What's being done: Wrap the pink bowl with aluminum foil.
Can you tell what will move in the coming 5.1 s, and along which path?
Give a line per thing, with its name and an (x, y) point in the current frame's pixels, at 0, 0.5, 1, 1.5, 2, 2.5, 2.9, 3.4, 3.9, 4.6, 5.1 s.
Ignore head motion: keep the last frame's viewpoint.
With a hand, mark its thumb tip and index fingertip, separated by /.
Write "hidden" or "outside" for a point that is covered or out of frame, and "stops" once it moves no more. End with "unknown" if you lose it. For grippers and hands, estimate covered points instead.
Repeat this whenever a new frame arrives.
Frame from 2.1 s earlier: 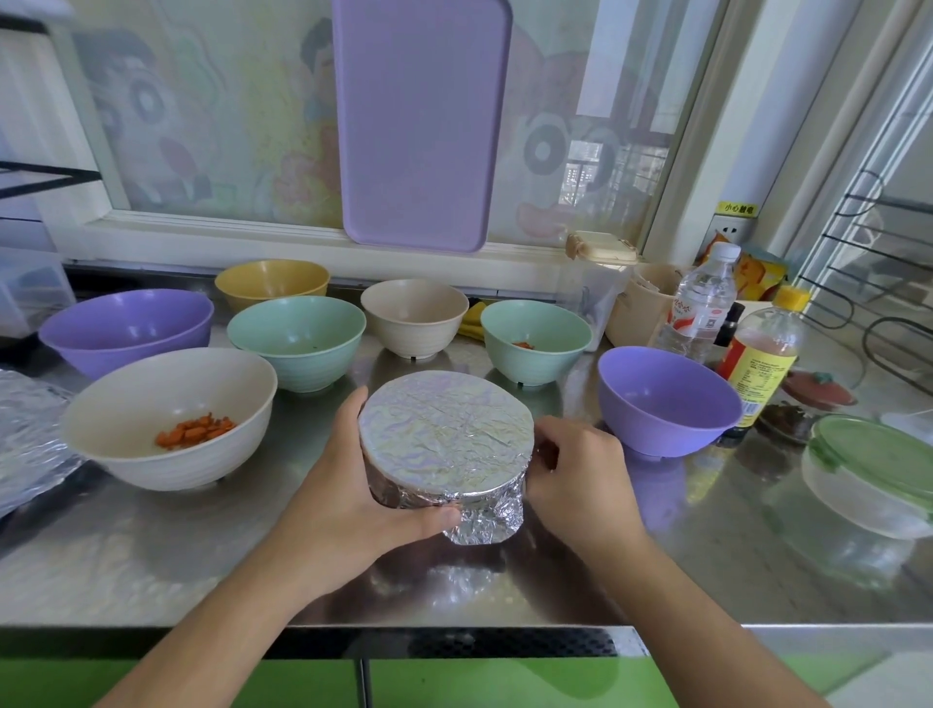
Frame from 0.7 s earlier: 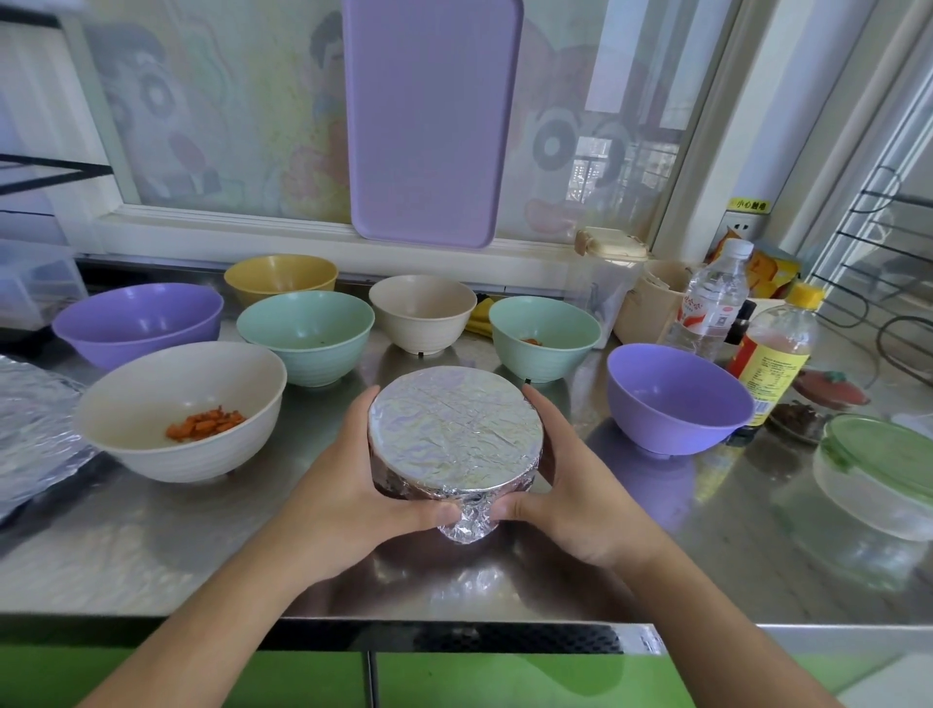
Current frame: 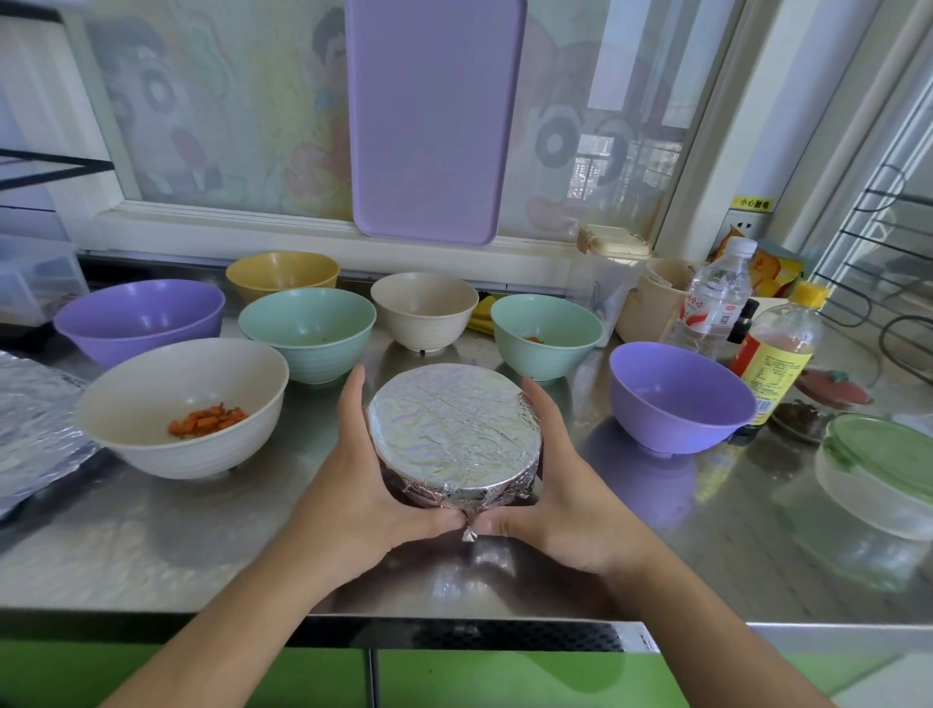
left hand: (461, 529)/(358, 366) (468, 535)/(387, 384) (478, 512)/(364, 352) (484, 509)/(422, 396) (429, 413)/(383, 364) (478, 519)/(404, 389) (471, 521)/(409, 390) (457, 506)/(365, 367) (497, 498)/(369, 365) (504, 491)/(380, 367) (485, 506)/(417, 391)
right hand: (474, 534)/(527, 386) (453, 527)/(524, 384) (539, 390)/(520, 371) (524, 421)/(495, 407) (524, 398)/(520, 365) (500, 477)/(503, 398) (517, 501)/(515, 402) (524, 483)/(537, 386) (500, 491)/(535, 398) (510, 479)/(507, 389) (496, 487)/(522, 400)

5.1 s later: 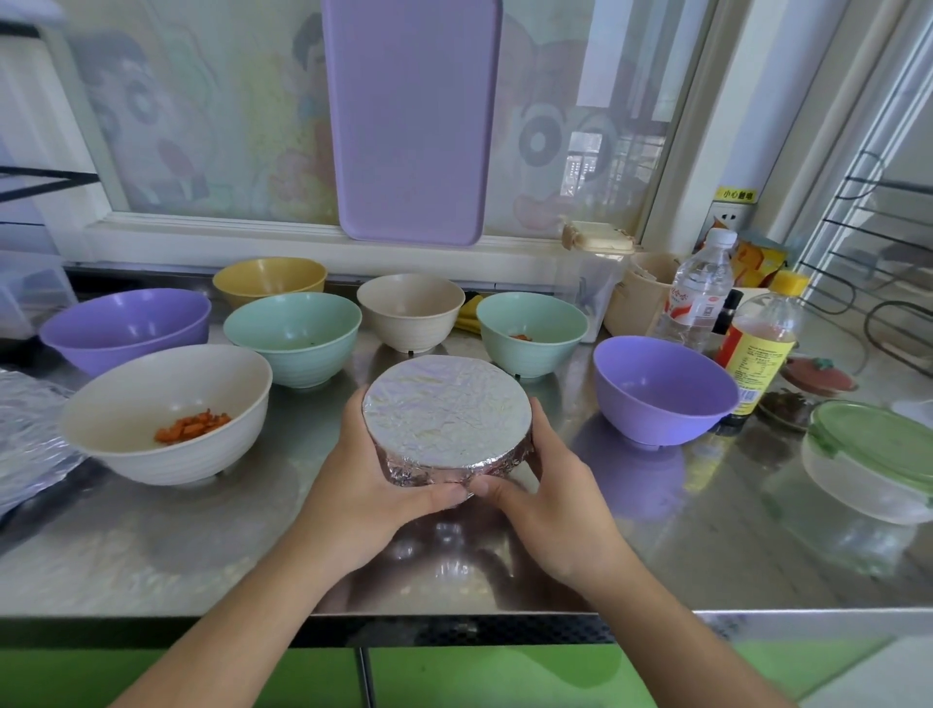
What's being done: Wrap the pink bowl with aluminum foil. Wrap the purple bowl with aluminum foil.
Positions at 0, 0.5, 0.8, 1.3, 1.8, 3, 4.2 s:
foil-covered pink bowl: (448, 422) (446, 424) (446, 419) (424, 389) (417, 369) (423, 370) (430, 376)
left hand: (467, 502)/(399, 390) (457, 498)/(359, 360) (458, 489)/(378, 373) (441, 462)/(383, 353) (432, 440)/(373, 341) (443, 425)/(391, 341) (627, 365)/(608, 373)
right hand: (478, 484)/(502, 396) (512, 482)/(530, 367) (483, 485)/(489, 380) (457, 451)/(464, 367) (429, 436)/(460, 343) (436, 426)/(461, 349) (729, 415)/(708, 398)

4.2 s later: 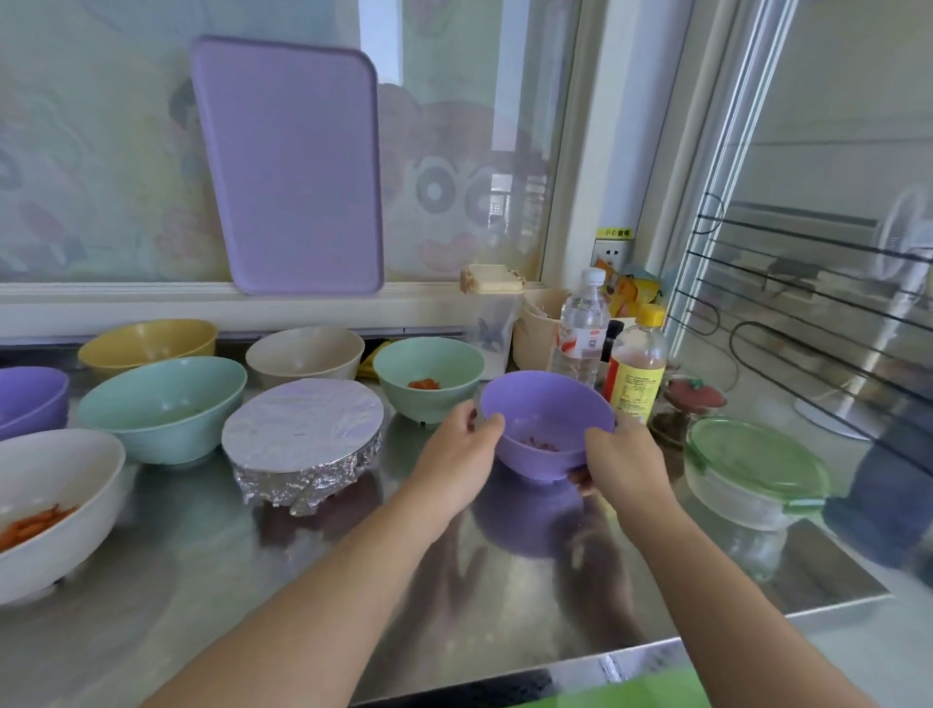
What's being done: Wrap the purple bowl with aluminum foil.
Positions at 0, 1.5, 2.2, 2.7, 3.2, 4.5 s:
foil-covered pink bowl: (305, 441) (310, 421) (544, 403) (540, 418) (555, 411) (555, 411)
purple bowl with carrot bits: (545, 423) (421, 540) (421, 540) (421, 540) (381, 517) (385, 448)
left hand: (502, 409)/(495, 416) (233, 416)/(252, 413) (502, 368)/(500, 397) (490, 389)/(479, 412) (302, 473)/(294, 503) outside
right hand: (603, 448)/(587, 432) (354, 382)/(364, 407) (598, 370)/(588, 384) (598, 405)/(602, 417) (463, 503)/(440, 525) outside

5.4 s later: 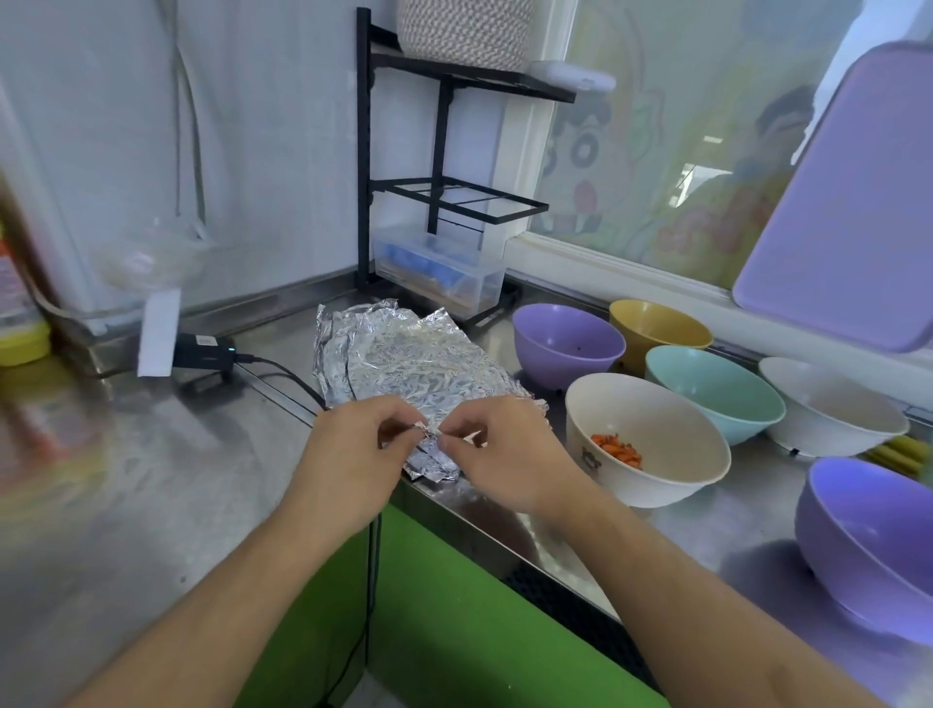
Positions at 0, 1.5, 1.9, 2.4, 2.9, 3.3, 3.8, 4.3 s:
aluminum foil sheet: (413, 372) (426, 352) (658, 376) outside outside outside outside outside
left hand: (421, 434)/(431, 431) (383, 397)/(382, 381) (593, 396)/(593, 402) (875, 481)/(874, 499) (880, 505)/(856, 540) (878, 527)/(876, 563) outside outside
right hand: (442, 437)/(436, 449) (528, 373)/(555, 344) (742, 411)/(734, 434) outside outside outside outside outside

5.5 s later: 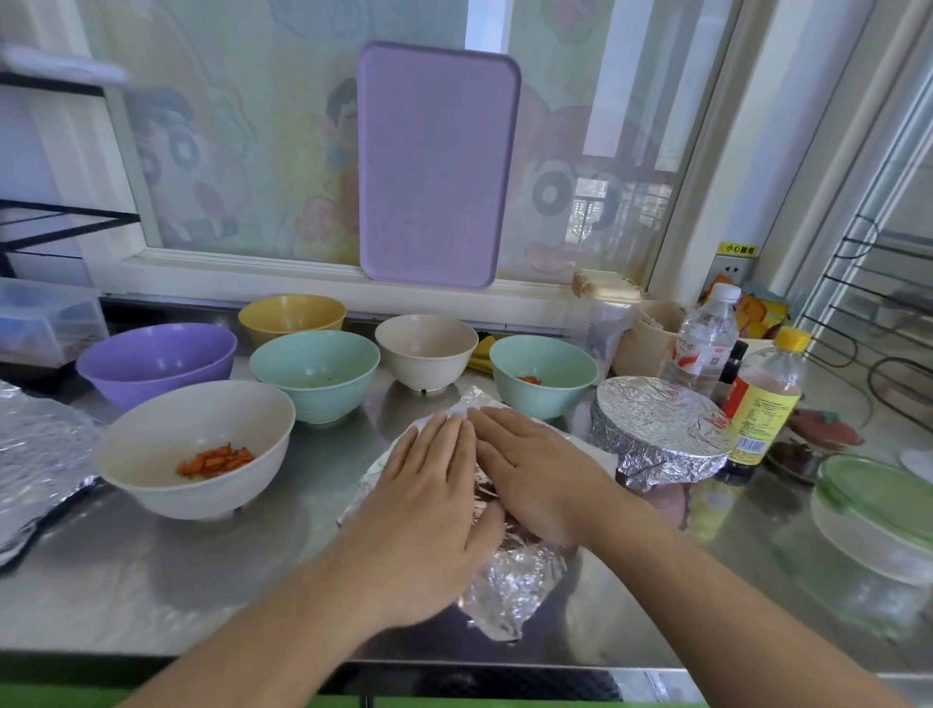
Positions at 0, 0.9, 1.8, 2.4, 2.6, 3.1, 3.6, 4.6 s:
left hand: (499, 495)/(472, 413) (479, 467)/(460, 399) (478, 450)/(466, 416) (524, 514)/(465, 410) (534, 549)/(461, 417) (520, 562)/(460, 408) (559, 577)/(472, 400) (550, 528)/(472, 401)
right hand: (484, 473)/(485, 455) (485, 432)/(480, 424) (496, 450)/(486, 420) (485, 475)/(481, 446) (490, 441)/(482, 413) (497, 448)/(497, 424) (480, 450)/(474, 427) (482, 411)/(480, 408)

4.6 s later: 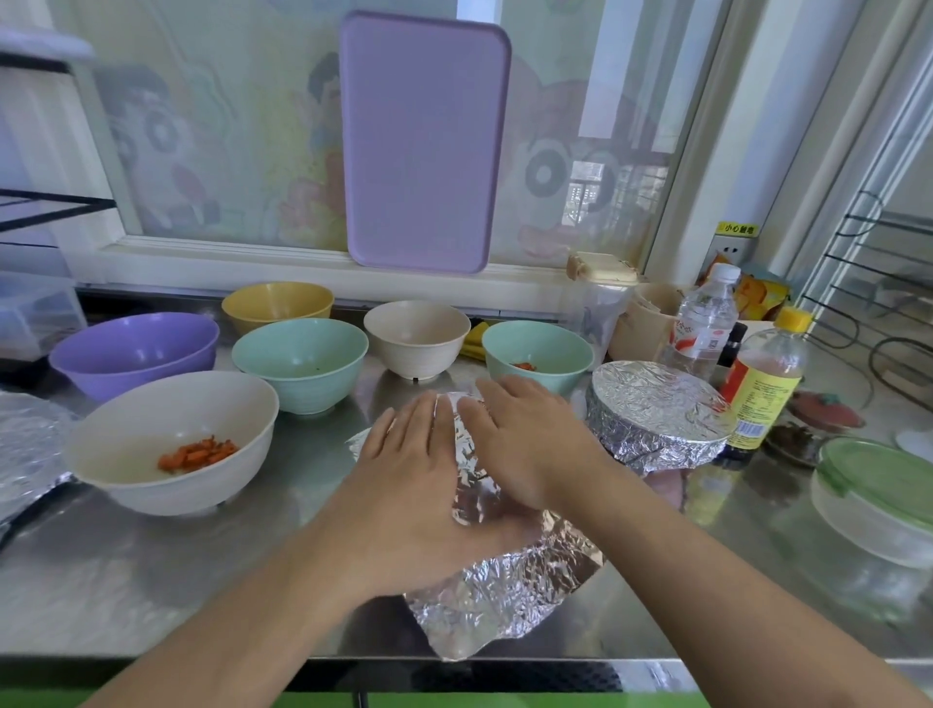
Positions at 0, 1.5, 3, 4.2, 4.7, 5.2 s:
aluminum foil sheet: (474, 493) (469, 460) (480, 453) stops
left hand: (541, 520)/(461, 388) (517, 509)/(418, 389) (528, 517)/(436, 375) (489, 522)/(428, 369) (547, 502)/(424, 369) (501, 531)/(449, 375)
right hand: (471, 399)/(471, 395) (485, 478)/(518, 386) (507, 521)/(520, 385) (500, 526)/(523, 383) (510, 532)/(537, 390) (521, 525)/(537, 395)

